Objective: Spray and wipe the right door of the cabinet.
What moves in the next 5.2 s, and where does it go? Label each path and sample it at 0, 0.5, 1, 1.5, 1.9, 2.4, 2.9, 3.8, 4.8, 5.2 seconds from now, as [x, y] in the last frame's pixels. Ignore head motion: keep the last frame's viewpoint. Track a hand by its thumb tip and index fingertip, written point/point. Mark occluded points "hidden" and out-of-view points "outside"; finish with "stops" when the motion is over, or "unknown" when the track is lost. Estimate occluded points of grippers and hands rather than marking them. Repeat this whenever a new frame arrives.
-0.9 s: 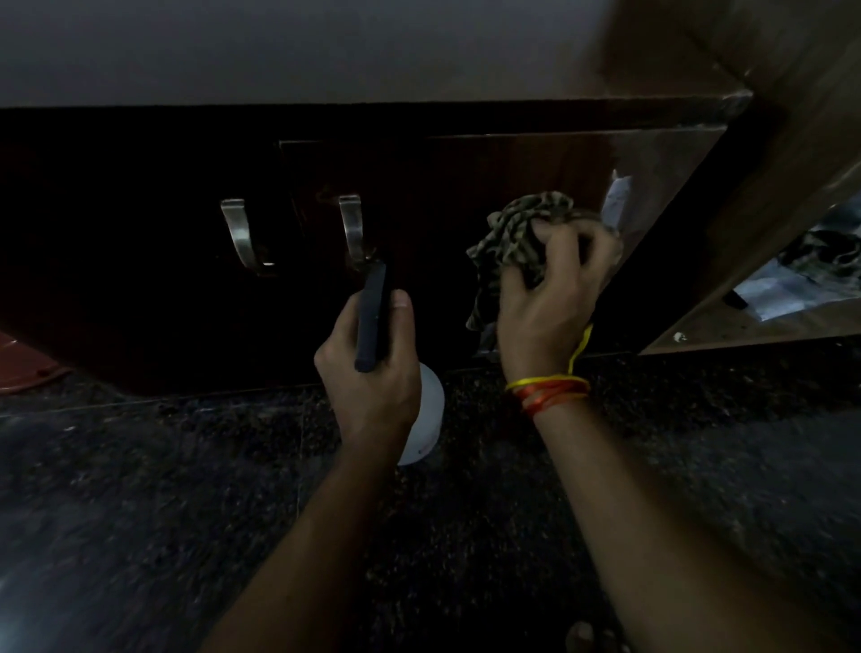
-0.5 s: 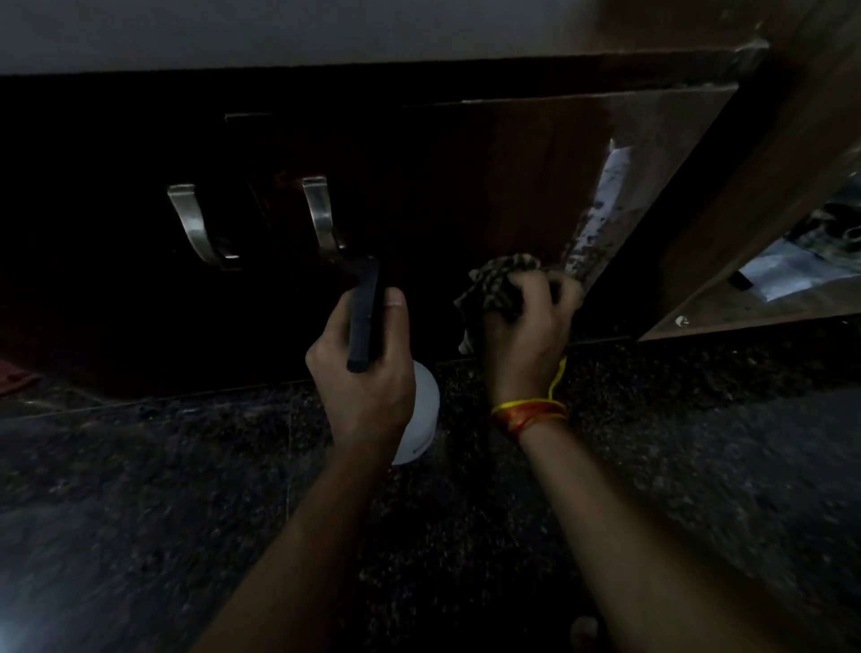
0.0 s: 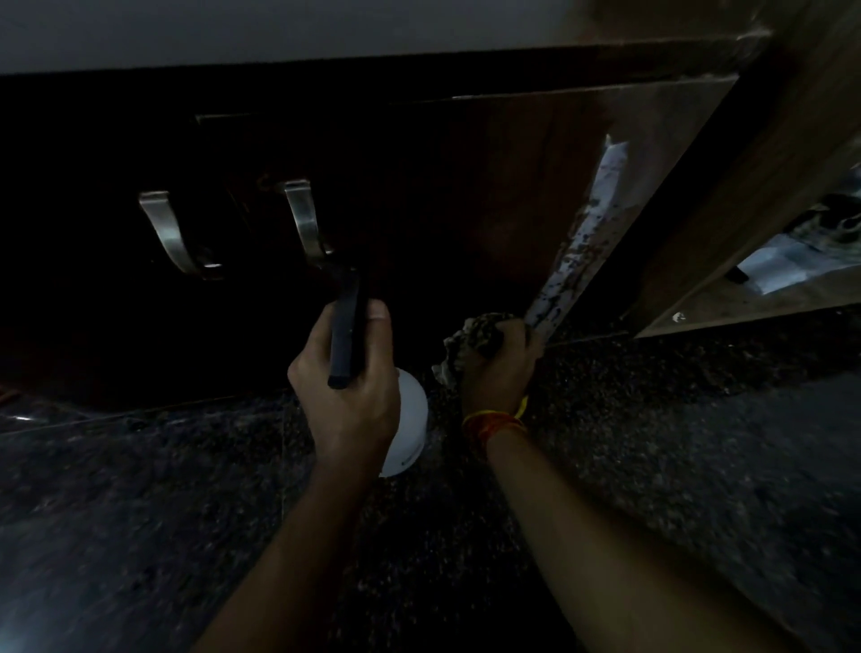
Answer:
white spray bottle with black trigger head: [377, 388] [375, 379] [375, 380] [389, 376] [392, 373] [404, 372] [430, 362] [451, 360] stops
dark checkered cloth: [474, 341] [461, 354] [457, 361] [461, 360] [468, 354] [488, 364] [529, 316] [582, 221] [671, 113] [676, 152]
left hand: [374, 297]/[386, 325] [361, 291]/[379, 304] [356, 293]/[376, 310] [374, 291]/[391, 308] [378, 286]/[395, 312] [397, 284]/[408, 304] [421, 263]/[428, 299] [453, 222]/[461, 262] [448, 225]/[461, 265] [449, 234]/[462, 272]
right hand: [476, 349]/[490, 333] [467, 349]/[478, 343] [478, 349]/[482, 348] [460, 351]/[474, 347] [478, 345]/[486, 344] [513, 350]/[525, 344] [538, 309]/[549, 301] [588, 231]/[611, 196] [688, 126]/[727, 66] [701, 153]/[771, 61]

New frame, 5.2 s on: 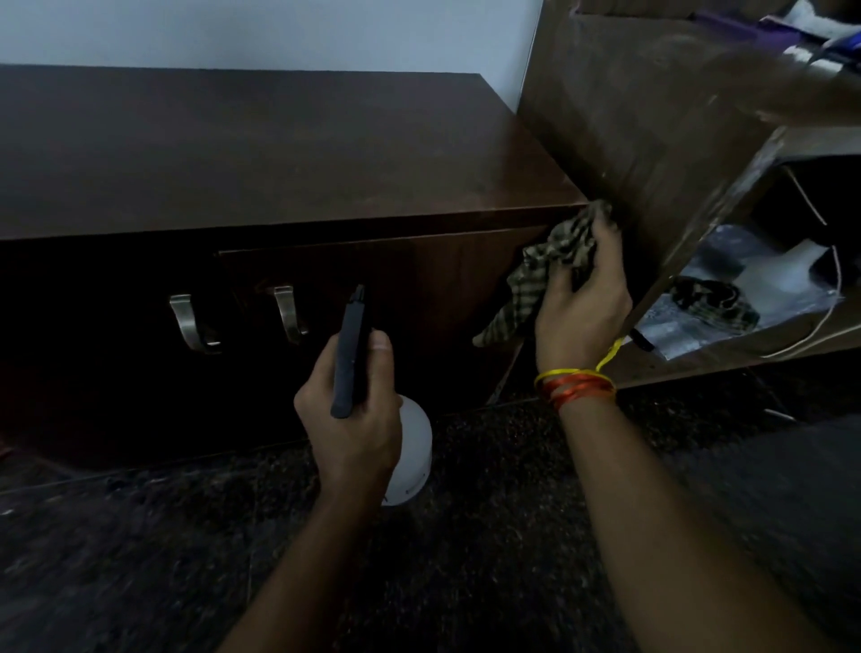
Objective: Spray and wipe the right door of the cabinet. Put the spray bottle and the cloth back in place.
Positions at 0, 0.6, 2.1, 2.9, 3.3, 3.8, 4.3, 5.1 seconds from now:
white spray bottle with black trigger head: [381, 416] [382, 424] [258, 457] outside outside outside outside outside
dark checkered cloth: [549, 267] [499, 375] [410, 351] [368, 109] [274, 14] outside outside outside
left hand: [379, 330]/[391, 353] [383, 350]/[393, 368] [257, 355]/[276, 373] unknown
right hand: [564, 268]/[596, 216] [515, 369]/[525, 346] [439, 319]/[455, 324] [377, 16]/outside outside outside outside outside

